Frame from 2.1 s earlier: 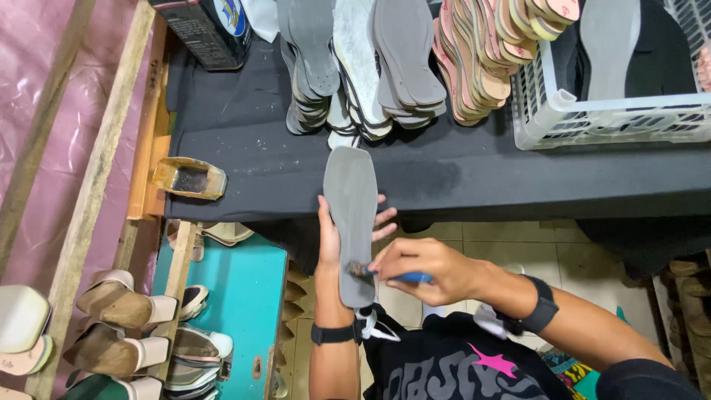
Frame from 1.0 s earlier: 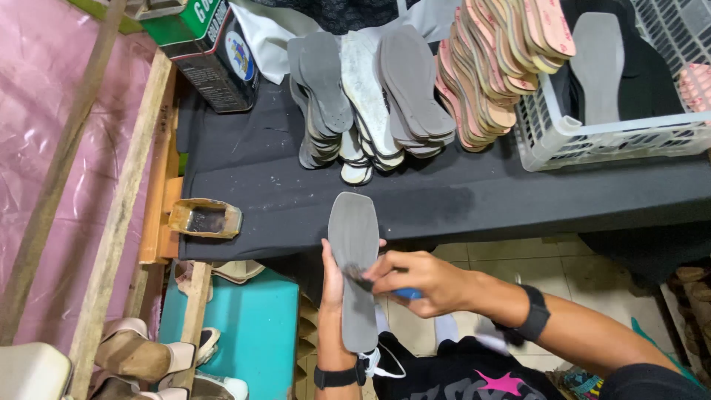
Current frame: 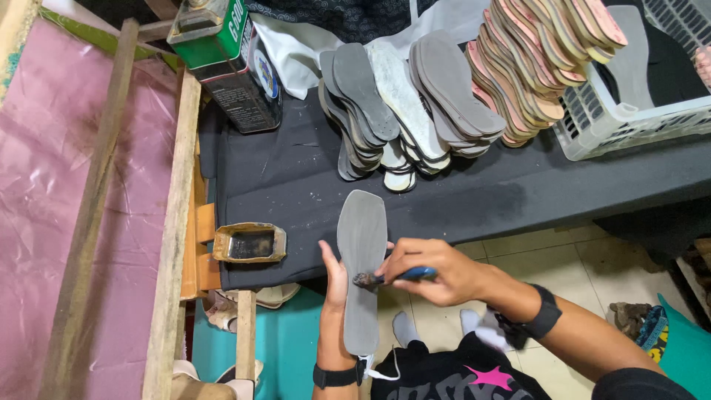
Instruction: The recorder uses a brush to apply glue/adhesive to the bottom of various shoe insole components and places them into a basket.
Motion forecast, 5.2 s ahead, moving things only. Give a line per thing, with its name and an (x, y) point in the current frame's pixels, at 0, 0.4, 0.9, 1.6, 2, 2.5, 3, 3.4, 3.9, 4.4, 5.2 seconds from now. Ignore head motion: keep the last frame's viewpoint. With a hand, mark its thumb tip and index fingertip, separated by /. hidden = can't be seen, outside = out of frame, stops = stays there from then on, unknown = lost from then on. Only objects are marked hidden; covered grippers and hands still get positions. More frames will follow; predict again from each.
blue-handled glue brush: (394, 276) (402, 229) (421, 232) (430, 233) (446, 268) (509, 264) (540, 277) (563, 242) (561, 245) (558, 288) (330, 223)
grey insole: (362, 268) (358, 270) (357, 266) (370, 270) (394, 263) (436, 255) (455, 240) (473, 233) (459, 229) (430, 237) (321, 344)
left hand: (322, 242)/(387, 246) (325, 239)/(380, 237) (325, 233)/(379, 230) (342, 237)/(391, 231) (369, 231)/(414, 228) (418, 218)/(461, 213) (443, 210)/(484, 207) (460, 202)/(497, 192) (443, 202)/(486, 191) (412, 214)/(452, 197) (268, 347)/(300, 302)
right hand: (399, 284)/(390, 280) (406, 238)/(395, 231) (419, 246)/(412, 240) (428, 244)/(424, 236) (451, 275)/(445, 267) (509, 270)/(505, 264) (540, 294)/(538, 285) (560, 256)/(563, 249) (554, 260)/(555, 252) (557, 294)/(549, 289) (338, 230)/(330, 223)

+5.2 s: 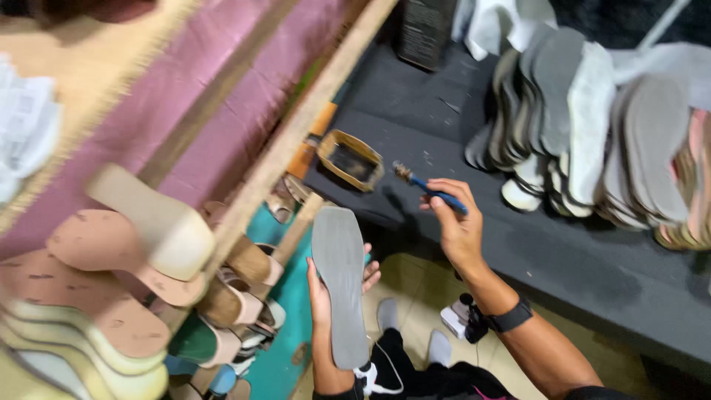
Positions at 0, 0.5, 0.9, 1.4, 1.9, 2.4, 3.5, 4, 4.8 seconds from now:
blue-handled glue brush: (429, 189) (343, 168) (367, 163) stops
grey insole: (342, 284) (318, 265) (375, 239) (625, 292) outside outside outside outside outside
left hand: (308, 258)/(352, 239) (280, 234)/(325, 218) (353, 199)/(402, 197) (642, 247)/(685, 289) outside outside outside outside (655, 280)/(669, 278)
right hand: (435, 200)/(432, 189) (358, 207)/(333, 180) (443, 219)/(436, 184) outside outside outside outside outside outside

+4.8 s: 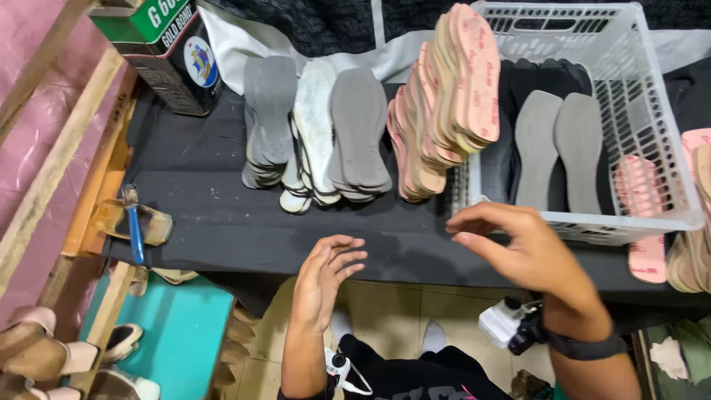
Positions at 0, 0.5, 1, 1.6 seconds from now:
grey insole: (360, 128) (360, 128) (342, 129) (140, 232)
left hand: (326, 248)/(348, 241) (209, 239)/(232, 235) (183, 228)/(207, 225) (115, 239)/(159, 214)
right hand: (462, 238)/(454, 223) (347, 173)/(359, 161) (338, 172)/(362, 169) (170, 273)/(188, 255)

